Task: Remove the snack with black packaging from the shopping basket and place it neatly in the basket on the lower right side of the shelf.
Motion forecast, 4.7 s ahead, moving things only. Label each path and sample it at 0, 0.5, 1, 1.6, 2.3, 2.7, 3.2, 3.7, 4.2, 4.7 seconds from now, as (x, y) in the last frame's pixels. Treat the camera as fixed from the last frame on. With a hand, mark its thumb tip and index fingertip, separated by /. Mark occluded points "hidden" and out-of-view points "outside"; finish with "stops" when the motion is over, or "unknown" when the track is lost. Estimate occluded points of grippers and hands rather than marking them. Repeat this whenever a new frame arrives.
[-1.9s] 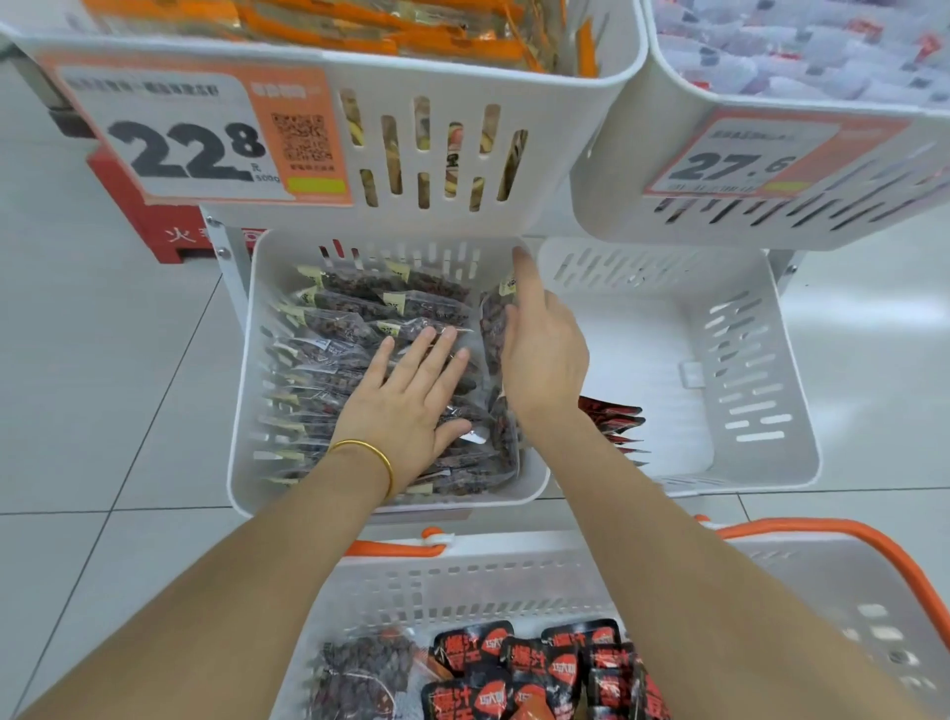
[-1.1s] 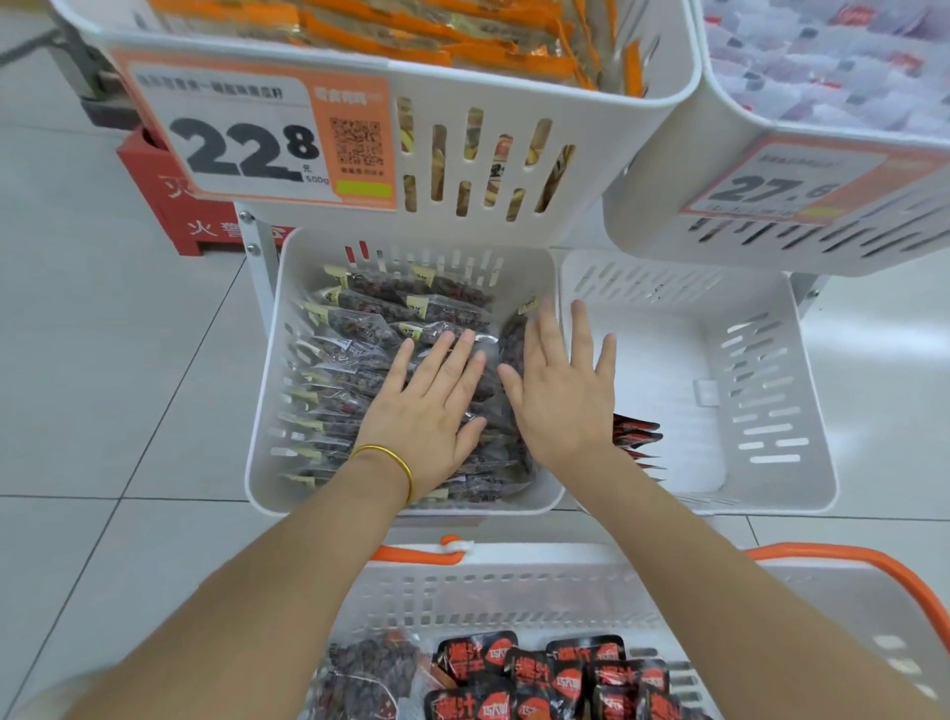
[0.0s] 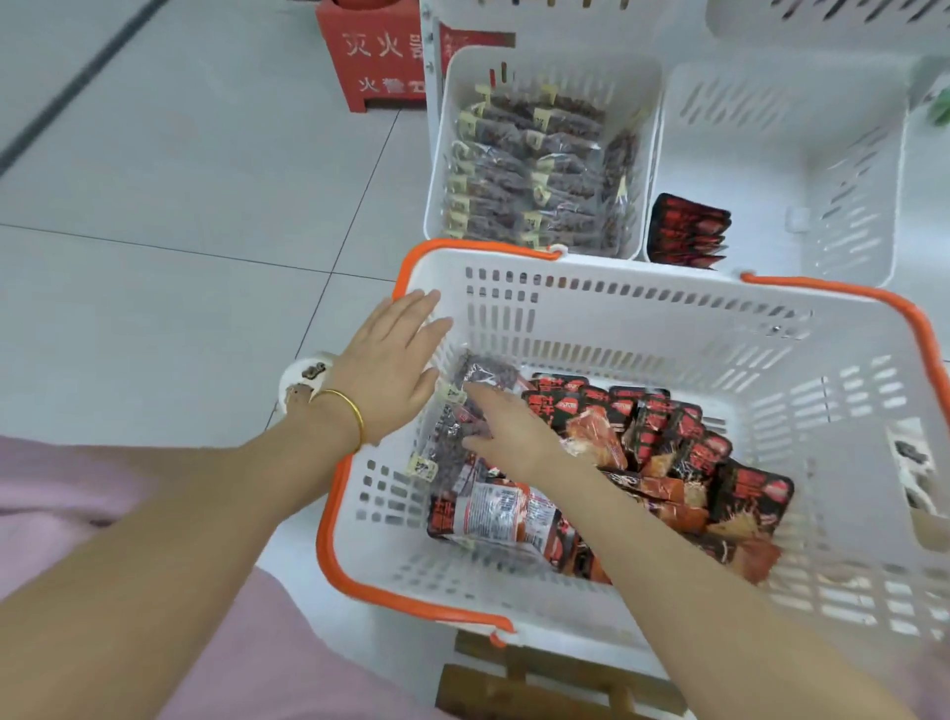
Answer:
clear packet of dark snacks: (487, 377) (487, 377) (475, 390) (497, 397) (583, 317) (596, 248) (652, 148) (620, 134) (611, 161) (605, 167)
clear packet of dark snacks: (453, 423) (468, 418) (469, 411) (493, 417) (573, 325) (575, 254) (531, 163) (541, 158) (533, 163) (543, 167)
clear packet of dark snacks: (442, 457) (458, 437) (472, 435) (496, 436) (511, 515) (511, 515) hidden hidden hidden hidden
left hand: (432, 369)/(434, 331) (426, 370)/(435, 334) (423, 370)/(432, 336) (428, 374)/(429, 343) (599, 315)/(584, 293) (626, 230)/(560, 195) (535, 141)/(503, 127) (544, 154)/(534, 154) (539, 148)/(518, 150) (544, 150)/(523, 160)
right hand: (463, 436)/(462, 380) (466, 402)/(474, 397) (461, 409)/(485, 355) (488, 407)/(506, 371) (609, 277)/(628, 220) (616, 249)/(637, 199) (660, 136)/(696, 136) (606, 133)/(642, 87) (621, 195)/(637, 113) (624, 156)/(630, 90)

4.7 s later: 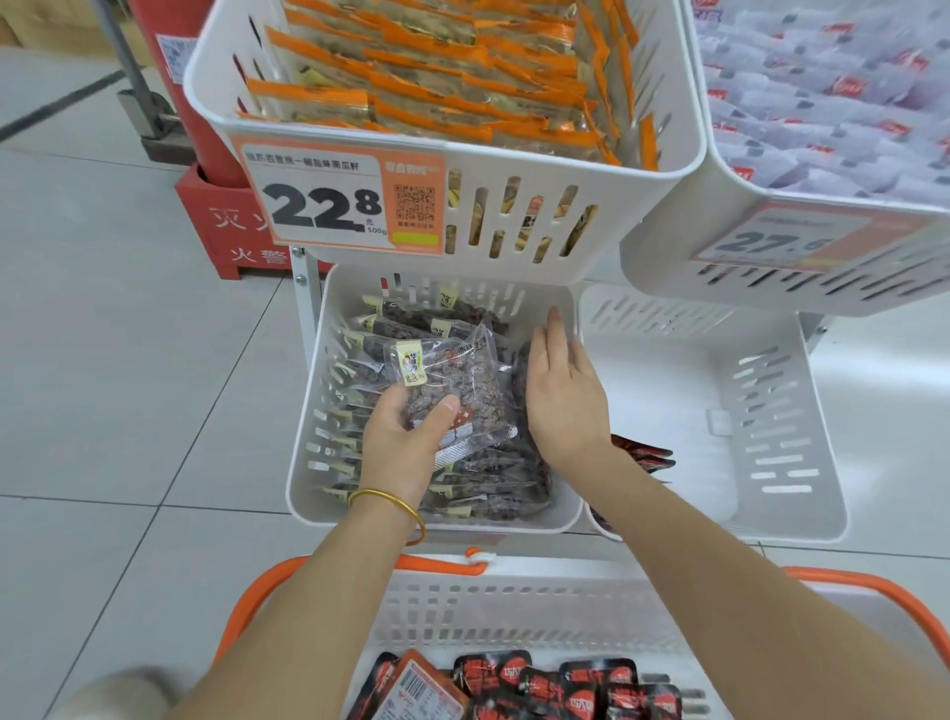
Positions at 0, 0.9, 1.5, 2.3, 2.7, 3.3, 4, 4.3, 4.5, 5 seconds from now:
clear packet of dark snacks: (451, 390) (443, 394) (458, 400) (543, 308) (506, 315) (501, 319) (494, 324) stops
left hand: (453, 391)/(426, 391) (445, 387)/(430, 374) (458, 400)/(446, 386) (500, 338)/(485, 292) (483, 359)/(460, 319) (466, 341)/(459, 298) (483, 393)/(472, 340) outside/(412, 686) outside outside
right hand: (547, 384)/(546, 316) (499, 383)/(533, 331) (532, 358)/(551, 302) (559, 330)/(563, 297) (546, 353)/(542, 319) (474, 331)/(492, 311) (621, 469)/(608, 420) outside outside outside

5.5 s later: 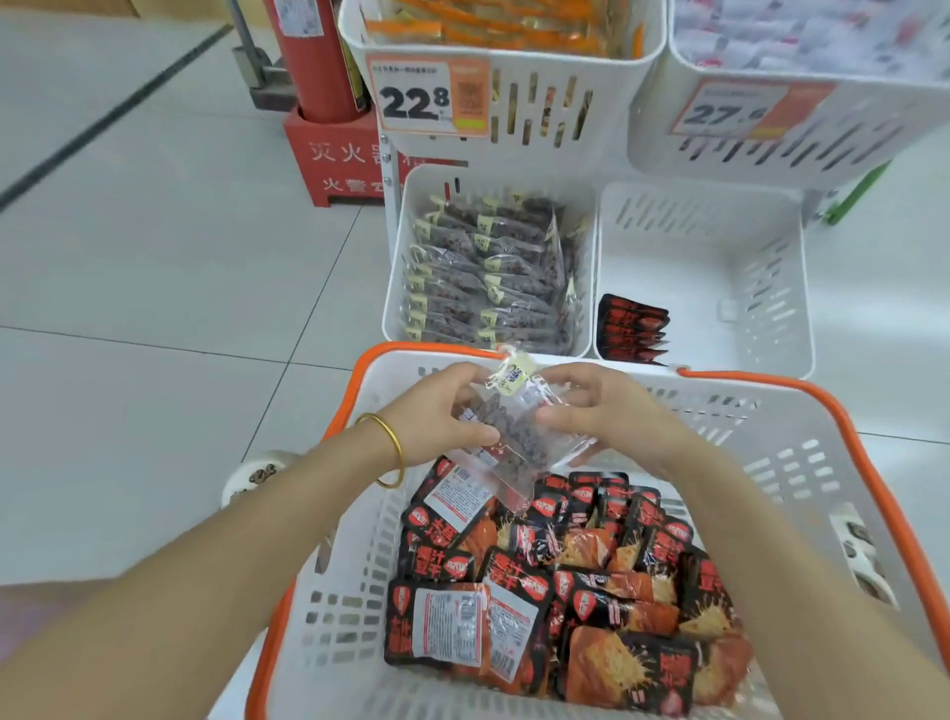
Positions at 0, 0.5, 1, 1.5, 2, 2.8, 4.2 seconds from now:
clear packet of dark snacks: (515, 423) (497, 204) (463, 194) (468, 194) (467, 192) hidden hidden
left hand: (501, 434)/(496, 375) (470, 242)/(455, 195) (469, 243)/(449, 223) (452, 232)/(439, 187) (455, 226)/(454, 203) (452, 212)/(468, 178) (430, 210)/(430, 193)
right hand: (530, 414)/(529, 385) (529, 199)/(523, 181) (488, 185)/(468, 174) (481, 178)/(487, 171) (505, 212)/(504, 203) (528, 209)/(517, 200) (463, 195)/(462, 185)

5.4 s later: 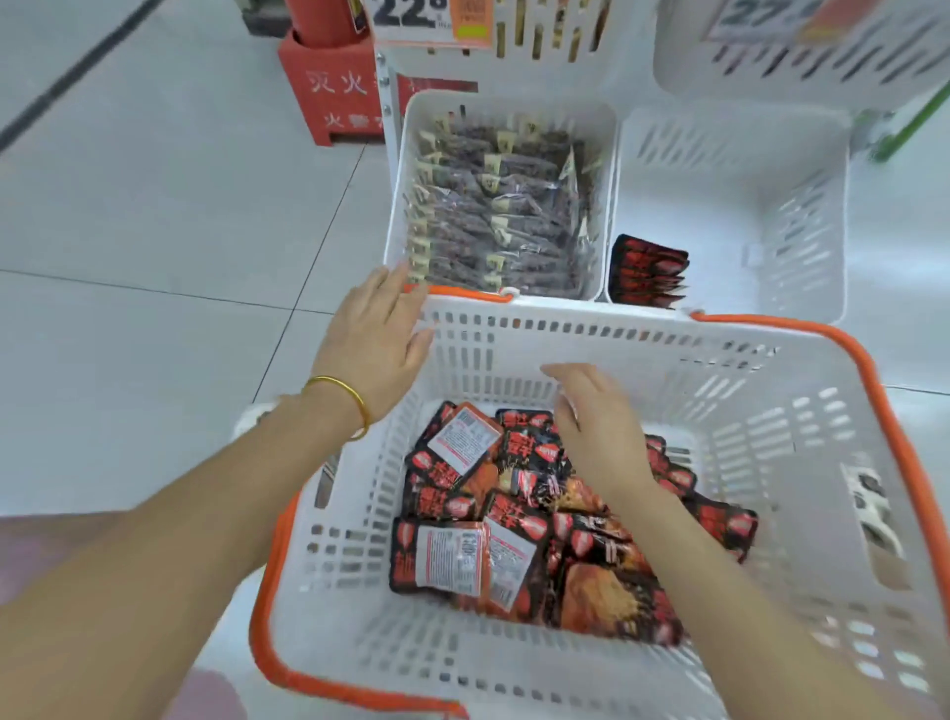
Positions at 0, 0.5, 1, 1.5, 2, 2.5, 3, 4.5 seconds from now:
black and red dried tofu packets: (530, 453) (523, 473) (523, 479) (529, 488) (531, 493) (604, 453) (714, 394) (668, 216)
left hand: (424, 319)/(418, 277) (441, 402)/(428, 339) (439, 398)/(424, 334) (473, 394)/(463, 332) (474, 412)/(470, 349) (526, 385)/(544, 335) (655, 355)/(616, 327) (623, 286)/(605, 262)
right hand: (561, 393)/(545, 363) (538, 496)/(537, 461) (542, 492)/(551, 466) (543, 496)/(551, 492) (538, 484)/(551, 483) (625, 407)/(623, 396) (791, 333)/(787, 343) (674, 232)/(675, 213)

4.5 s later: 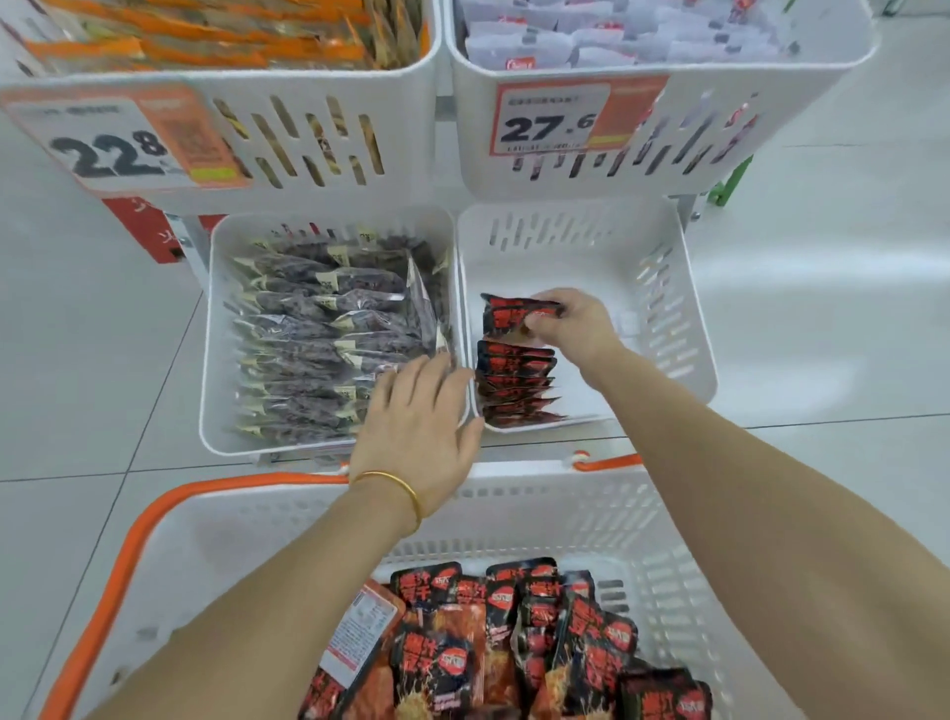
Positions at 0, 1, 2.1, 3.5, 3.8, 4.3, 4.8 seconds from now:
black and red dried tofu packets: (518, 316) (513, 347) stops
black and red dried tofu packets: (586, 668) (586, 668) (562, 651) (554, 506) (584, 289) (503, 329) (503, 334)
left hand: (477, 413)/(462, 376) (459, 406)/(453, 370) (562, 681)/(566, 654) (557, 525)/(547, 475) (469, 413)/(455, 369) (468, 411)/(459, 382) (465, 410)/(456, 384)
right hand: (532, 327)/(528, 307) (609, 405)/(586, 381) (671, 595)/(644, 603) (586, 527)/(577, 462) (613, 284)/(608, 257) (526, 331)/(499, 323) (526, 338)/(508, 310)

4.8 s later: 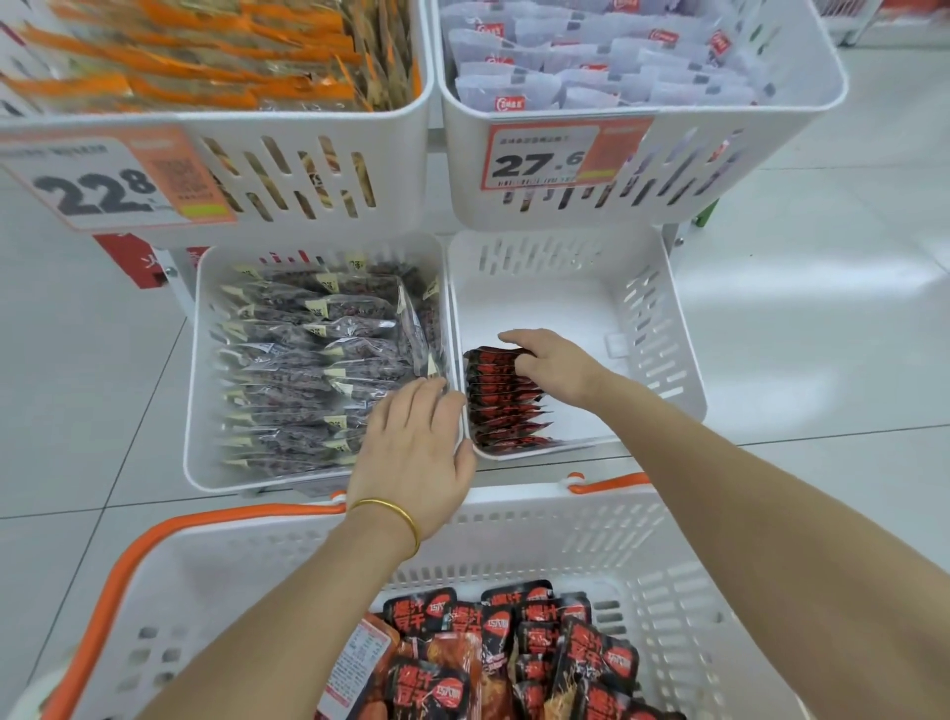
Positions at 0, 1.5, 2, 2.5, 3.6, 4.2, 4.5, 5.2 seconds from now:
black and red dried tofu packets: (591, 664) (561, 580) (565, 417) (509, 322) (510, 332) stops
black and red dried tofu packets: hidden hidden (556, 653) (556, 653) (556, 653) (551, 638) (552, 645) (516, 505)
left hand: (460, 440)/(450, 412) outside/(556, 603) (566, 511)/(528, 427) (479, 439)/(463, 398) (463, 424)/(457, 382) (467, 487)/(458, 425) (475, 495)/(466, 430) (527, 544)/(531, 481)
right hand: (518, 362)/(500, 334) (615, 647)/(631, 655) (611, 456)/(627, 419) (535, 321)/(529, 304) (564, 359)/(549, 305) (572, 656)/(570, 602) (579, 660)/(582, 658) (574, 479)/(569, 481)

